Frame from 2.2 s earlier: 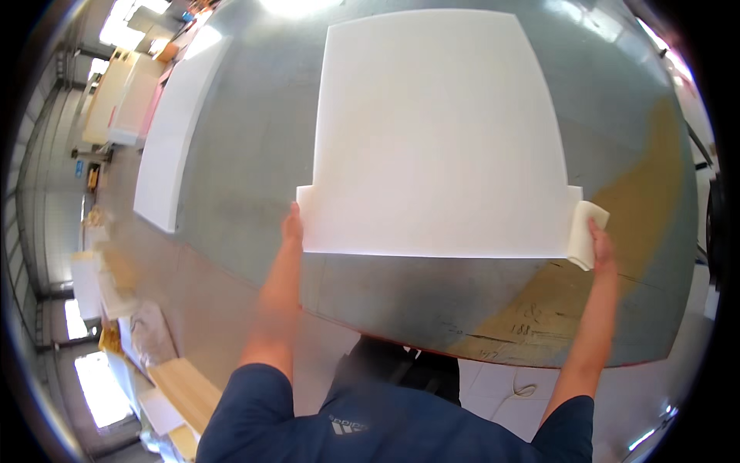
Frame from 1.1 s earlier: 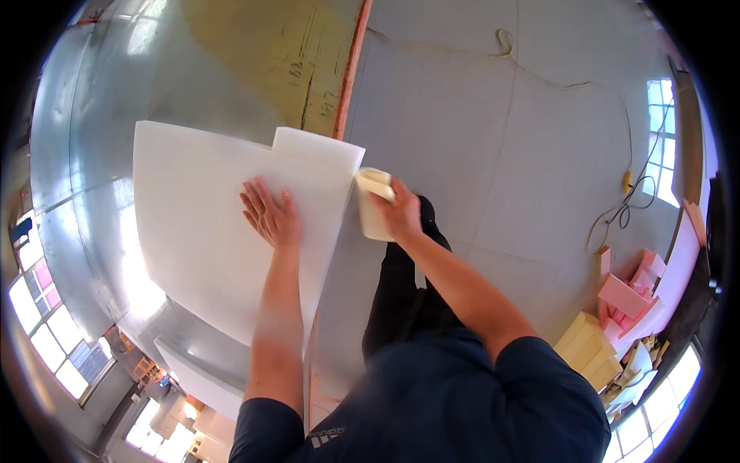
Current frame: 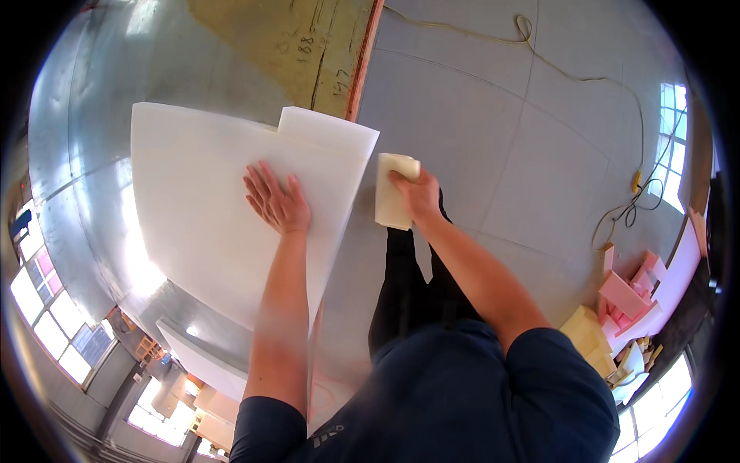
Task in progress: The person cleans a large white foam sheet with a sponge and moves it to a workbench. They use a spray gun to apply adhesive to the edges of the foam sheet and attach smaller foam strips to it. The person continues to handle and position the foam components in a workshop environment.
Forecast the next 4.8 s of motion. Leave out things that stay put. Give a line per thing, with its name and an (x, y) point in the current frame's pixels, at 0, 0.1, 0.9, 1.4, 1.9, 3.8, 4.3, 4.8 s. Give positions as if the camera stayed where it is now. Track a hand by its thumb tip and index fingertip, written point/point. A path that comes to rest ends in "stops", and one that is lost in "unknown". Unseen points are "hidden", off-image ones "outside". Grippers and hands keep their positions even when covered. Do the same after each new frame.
notched white foam sheet: (234, 206) (234, 207) (242, 250) (253, 236) (253, 243) (93, 394) (196, 342) (230, 321)
pale yellow sponge: (395, 191) (383, 190) (365, 306) (362, 330) (351, 321) (126, 331) (183, 362) (274, 333)
right hand: (387, 173)/(389, 167) (386, 171)/(387, 167) (364, 293)/(362, 291) (360, 321)/(359, 317) (350, 312)/(353, 311) (108, 348)/(100, 323) (176, 370)/(168, 358) (263, 334)/(260, 323)

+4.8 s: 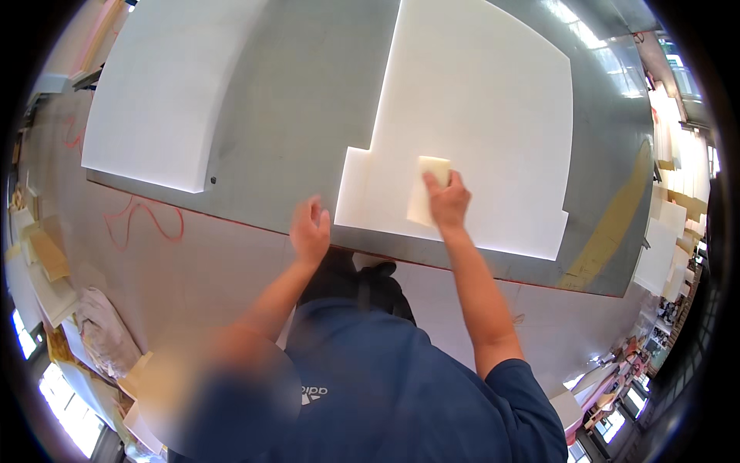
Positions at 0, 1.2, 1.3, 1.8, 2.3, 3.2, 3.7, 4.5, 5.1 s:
notched white foam sheet: (468, 133) (497, 144) (499, 139) (498, 144) (489, 130) (459, 96) (423, 80) (439, 50) (439, 50)
pale yellow sponge: (429, 191) (528, 234) (559, 218) (543, 215) (540, 240) (497, 227) (453, 221) (316, 420) outside
left hand: (328, 216)/(324, 204) (414, 201)/(427, 175) (429, 212)/(443, 183) (433, 218)/(438, 183) (431, 220)/(433, 184) (402, 186)/(393, 184) (318, 163)/(307, 167) (335, 431)/(309, 430) outside
right hand: (430, 173)/(445, 172) (526, 231)/(535, 229) (552, 221)/(561, 222) (548, 210)/(552, 209) (540, 234)/(544, 232) (512, 218)/(505, 210) (456, 213)/(448, 202) (298, 417)/(300, 411) outside/(282, 461)

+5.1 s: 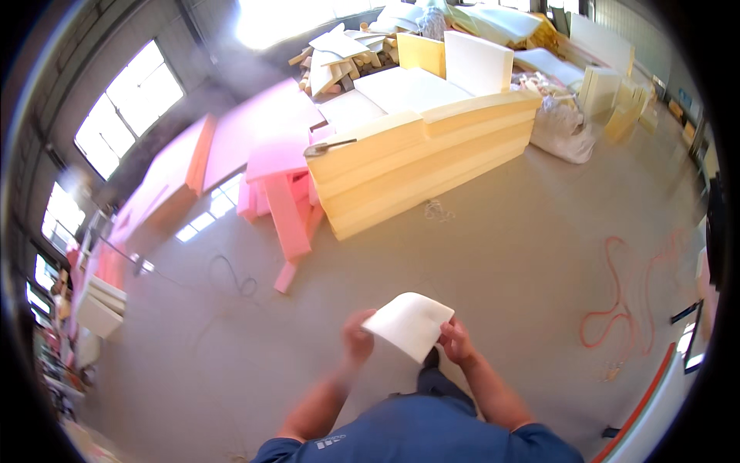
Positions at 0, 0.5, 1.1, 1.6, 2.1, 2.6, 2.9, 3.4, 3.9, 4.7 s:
pale yellow sponge: (408, 324) (299, 212) (342, 133) (374, 137) hidden hidden hidden hidden hidden hidden
left hand: (367, 322)/(368, 313) (306, 224)/(304, 223) (312, 152)/(323, 150) (305, 265)/(305, 273) (389, 349)/(382, 355) (201, 308)/(190, 317) (241, 373)/(241, 375) (241, 417)/(243, 420) (153, 397)/(154, 401) (178, 441)/(182, 444)
right hand: (438, 323)/(430, 307) (351, 226)/(348, 223) (352, 138)/(352, 140) (379, 142)/(376, 150) (323, 226)/(324, 226) (285, 271)/(288, 268) (253, 294)/(258, 290) (199, 333)/(203, 331) (183, 334)/(187, 333) (130, 372)/(131, 370)

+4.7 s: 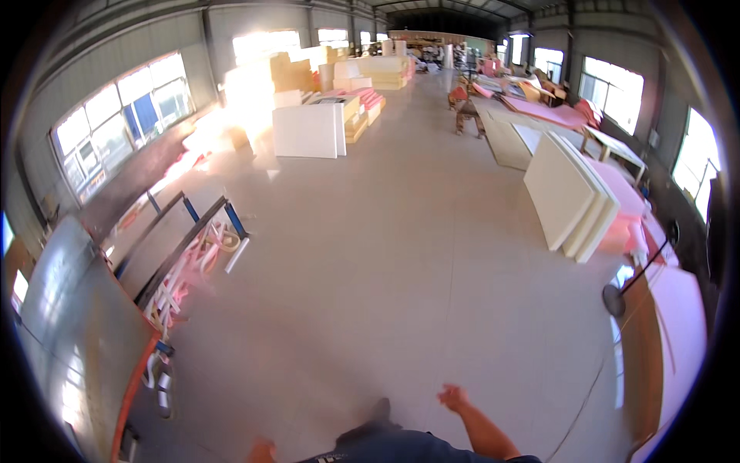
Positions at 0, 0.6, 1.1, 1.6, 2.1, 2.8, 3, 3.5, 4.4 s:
left hand: (280, 434)/(279, 430) (353, 307)/(353, 297) (314, 312)/(307, 316) (329, 202)/(328, 202) (298, 220)/(295, 221) (301, 156)/(300, 155) (292, 160)/(290, 159) (273, 160)/(272, 163) (296, 113)/(298, 108)
right hand: (441, 393)/(449, 384) (451, 336)/(453, 336) (427, 259)/(429, 259) (394, 219)/(396, 220) (379, 183)/(380, 184) (350, 160)/(351, 162) (345, 154)/(346, 156) (320, 128)/(322, 130) (307, 114)/(311, 115)

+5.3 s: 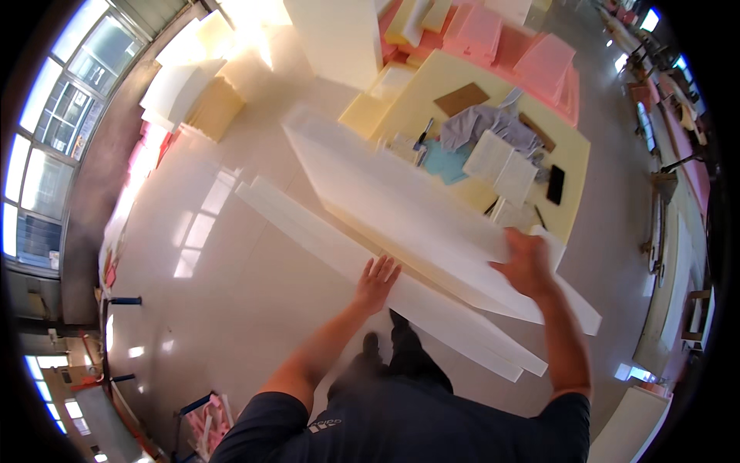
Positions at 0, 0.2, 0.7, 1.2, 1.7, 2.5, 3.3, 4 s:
rectangular white foam sheet: (428, 226) (529, 141) (663, 384) outside outside (658, 396) hidden hidden
pair of large white foam sheets: (387, 284) (394, 263) (382, 221) (382, 221) (382, 221) hidden hidden hidden
left hand: (382, 285)/(399, 264) (397, 269)/(402, 246) (540, 298)/(548, 263) (608, 439)/(628, 415) (664, 399)/(661, 396) unknown
right hand: (495, 268)/(507, 248) (653, 344)/(677, 314) unknown

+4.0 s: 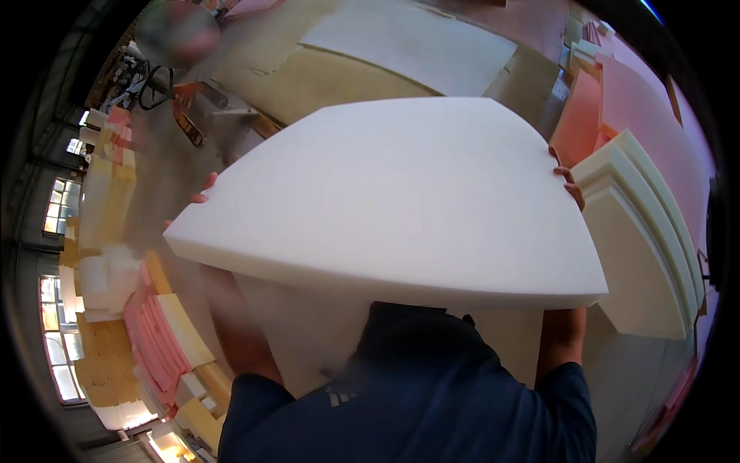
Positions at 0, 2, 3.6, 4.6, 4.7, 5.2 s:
rectangular white foam sheet: (393, 203) outside outside outside outside outside
left hand: (171, 220)/(200, 198) outside outside outside outside outside
right hand: (557, 191)/(561, 167) (605, 37)/(599, 41) outside outside outside outside

